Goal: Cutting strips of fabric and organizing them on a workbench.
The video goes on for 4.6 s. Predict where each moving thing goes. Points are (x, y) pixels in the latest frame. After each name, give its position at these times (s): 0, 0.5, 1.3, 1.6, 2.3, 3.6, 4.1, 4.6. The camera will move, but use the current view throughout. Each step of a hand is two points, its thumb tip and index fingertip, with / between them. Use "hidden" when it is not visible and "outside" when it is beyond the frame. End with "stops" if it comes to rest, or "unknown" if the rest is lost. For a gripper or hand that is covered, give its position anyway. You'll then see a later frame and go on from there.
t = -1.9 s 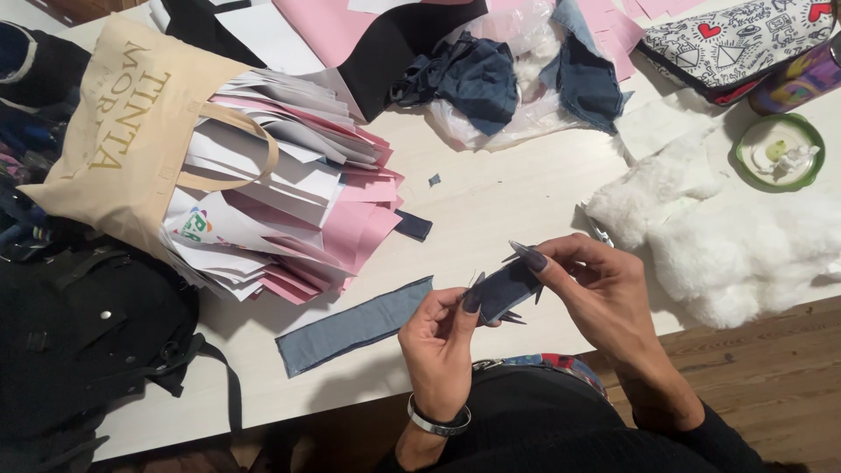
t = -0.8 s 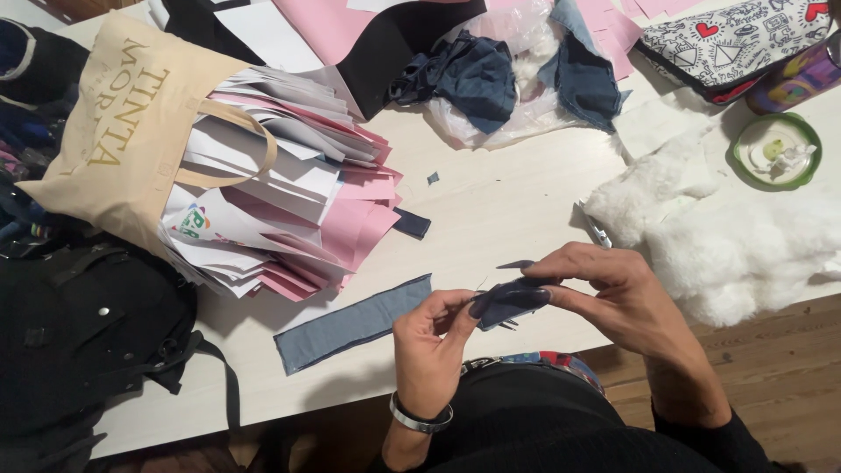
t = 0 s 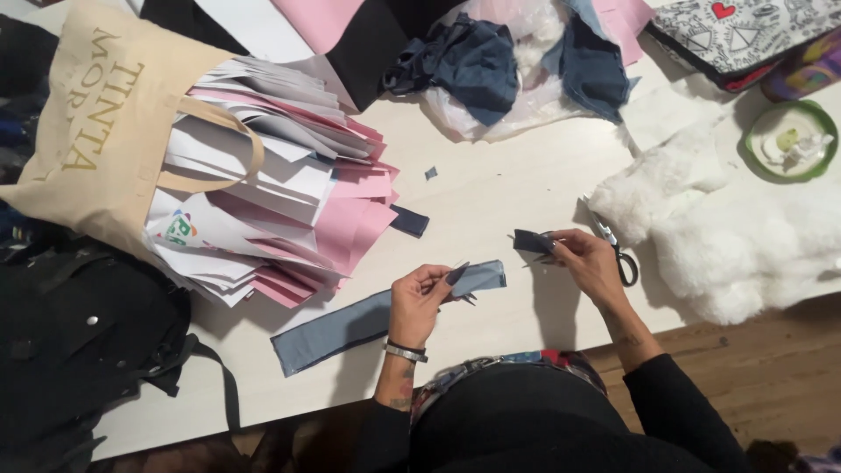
short gray-blue fabric strip: (476, 277) (480, 281) (494, 346) (492, 371) (493, 378) (483, 384) (494, 385) (496, 374)
left hand: (454, 275)/(454, 272) (458, 282)/(457, 279) (454, 364)/(462, 346) (463, 357)/(474, 329) (467, 379)/(480, 361) (474, 381)/(481, 377) (472, 380)/(471, 375) (470, 372)/(469, 373)
right hand: (549, 244)/(552, 233) (504, 278)/(497, 244) (532, 337)/(525, 327) (530, 364)/(522, 357) (556, 340)/(523, 326) (525, 390)/(513, 383) (536, 327)/(514, 365) (523, 343)/(501, 362)

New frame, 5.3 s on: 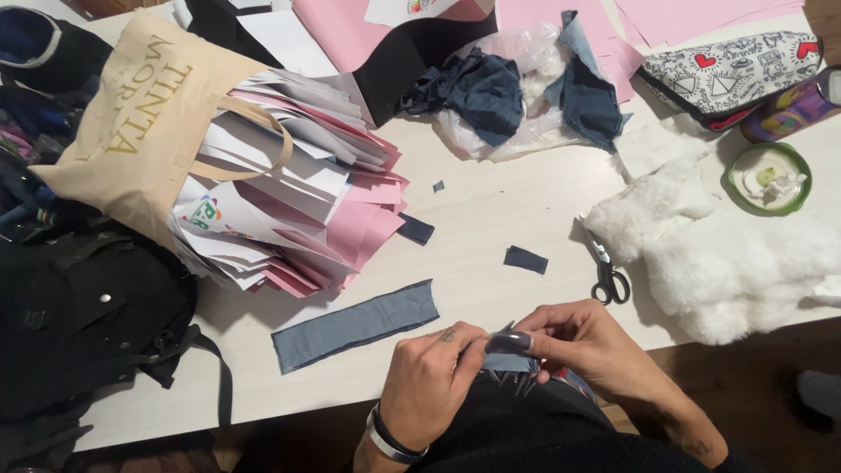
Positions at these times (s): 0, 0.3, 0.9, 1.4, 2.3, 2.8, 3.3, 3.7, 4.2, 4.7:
short gray-blue fabric strip: (506, 357) (501, 358) (510, 357) (505, 355) (505, 370) (511, 368) (510, 370) (512, 364) (524, 337) (517, 333)
left hand: (484, 342)/(483, 345) (483, 342)/(481, 348) (496, 353)/(497, 350) (496, 346)/(489, 347) (499, 350)/(503, 364) (498, 357)/(495, 361) (496, 359)/(493, 364) (494, 351)/(489, 357) (503, 338)/(500, 338) (503, 330)/(501, 329)
right hand: (522, 346)/(508, 344) (524, 362)/(520, 354) (528, 373)/(526, 350) (526, 331)/(531, 364) (536, 371)/(541, 373) (551, 361)/(550, 370) (553, 369)/(555, 377) (558, 359)/(552, 367) (556, 335)/(548, 331) (551, 335)/(542, 324)

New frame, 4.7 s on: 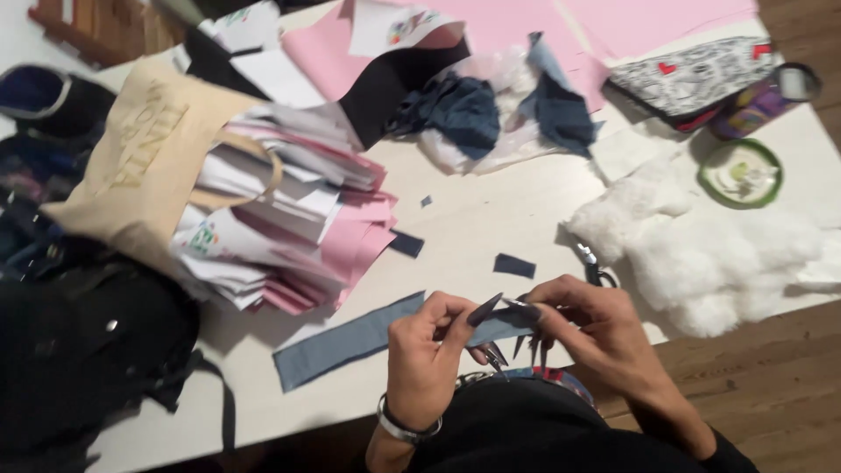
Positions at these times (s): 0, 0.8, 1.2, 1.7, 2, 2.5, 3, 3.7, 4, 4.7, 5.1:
long blue fabric strip: (352, 340) (352, 340) (352, 340) (352, 340) (352, 340) (352, 340) (352, 340) (357, 354) (408, 341) (472, 315) (480, 330)
short gray-blue fabric strip: (501, 323) (489, 323) (484, 280) (480, 240) (481, 237) (478, 226) (478, 227) (484, 231) stops
small navy fabric piece: (514, 265) (514, 265) (514, 265) (514, 265) (514, 265) (514, 265) (514, 265) (514, 265) (496, 275) (514, 265) (514, 265)
left hand: (484, 319)/(482, 318) (466, 321)/(470, 322) (458, 278)/(464, 281) (466, 244)/(463, 249) (468, 244)/(457, 242) (469, 240)/(471, 238) (454, 255)/(467, 238) (362, 371)/(354, 353) (444, 365)/(427, 334) (423, 341)/(421, 307) (430, 342)/(434, 325)
right hand: (531, 321)/(523, 312) (524, 312)/(517, 313) (508, 272)/(506, 273) (495, 236)/(500, 235) (493, 235)/(502, 232) (491, 235)/(487, 228) (496, 228)/(489, 224) (523, 264)/(520, 249) (509, 305)/(499, 292) (520, 298)/(506, 278) (518, 315)/(508, 304)

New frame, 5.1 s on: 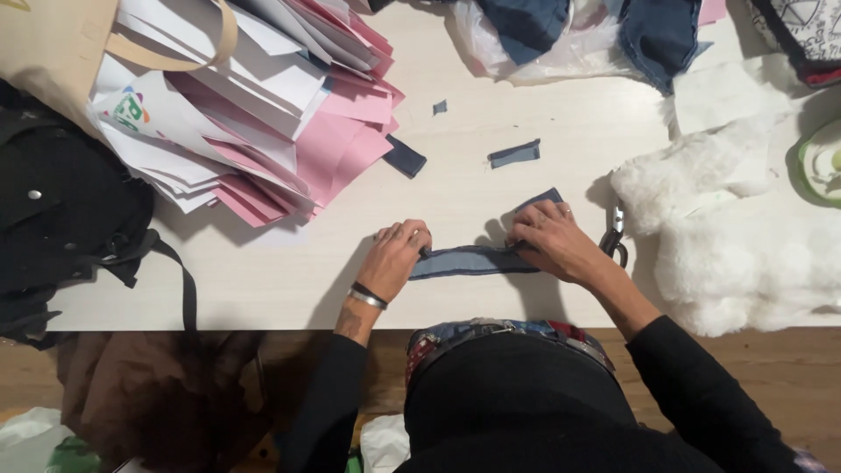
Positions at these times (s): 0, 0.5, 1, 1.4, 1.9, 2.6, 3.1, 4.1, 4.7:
long blue fabric strip: (473, 261) (477, 277) (476, 274) (482, 275) (477, 268) (503, 258) (510, 240) (507, 230) (515, 274)
left hand: (417, 257)/(425, 242) (433, 286)/(438, 283) (433, 293)/(428, 281) (484, 281)/(483, 254) (479, 275)/(479, 263) (448, 271)/(445, 266) (432, 236)/(424, 254) (405, 217)/(403, 243) (522, 265)/(528, 245)
right hand: (521, 254)/(513, 242) (536, 292)/(531, 289) (539, 302)/(531, 289) (541, 300)/(535, 289) (506, 284)/(502, 256) (569, 259)/(577, 258) (582, 240)/(588, 251) (602, 237)/(603, 232) (565, 238)/(560, 230)

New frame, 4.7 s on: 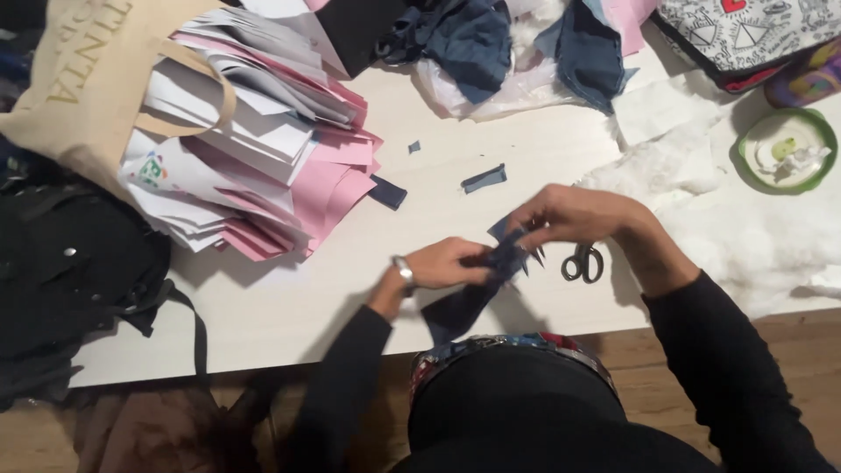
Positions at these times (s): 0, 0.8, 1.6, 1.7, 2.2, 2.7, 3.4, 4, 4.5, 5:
long blue fabric strip: (484, 286) (480, 259) (464, 280) (460, 281) (465, 284) (499, 285) (549, 251) (472, 271) (462, 275) (454, 269)
left hand: (489, 279)/(496, 263) (469, 264)/(497, 243) (459, 273)/(478, 266) (447, 273)/(466, 266) (471, 285)/(478, 288) (508, 314)/(510, 313) (427, 313)/(438, 308) (373, 291)/(379, 306) (366, 296)/(370, 301) (397, 294)/(381, 261)
right hand: (518, 247)/(515, 242) (495, 264)/(497, 255) (584, 216)/(584, 231) (584, 228)/(585, 241) (581, 231)/(590, 222) (497, 294)/(487, 304) (664, 186)/(644, 182) (550, 248)/(553, 255) (535, 267)/(548, 273) (538, 238)/(543, 207)

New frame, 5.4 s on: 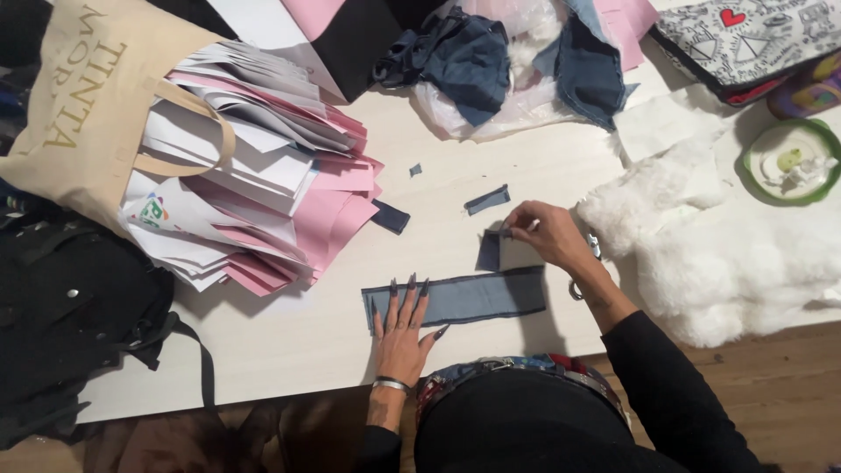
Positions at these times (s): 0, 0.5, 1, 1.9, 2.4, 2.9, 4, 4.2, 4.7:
short gray-blue fabric strip: (486, 201) (483, 206) (490, 196) (505, 204) stops
small navy fabric piece: (490, 250) (486, 231) stops
left hand: (434, 330)/(425, 291) (434, 323)/(426, 284) (435, 319)/(425, 281) (516, 315)/(537, 284) (569, 304)/(577, 276) (528, 316)/(516, 283) (471, 299)/(457, 267) (464, 300)/(453, 269) (459, 297)/(448, 267)
right hand: (510, 235)/(509, 222) (498, 226)/(491, 185) (506, 220)/(504, 196) (794, 384)/(819, 382) outside outside (819, 338)/outside (812, 340)/outside (761, 309)/(810, 296)

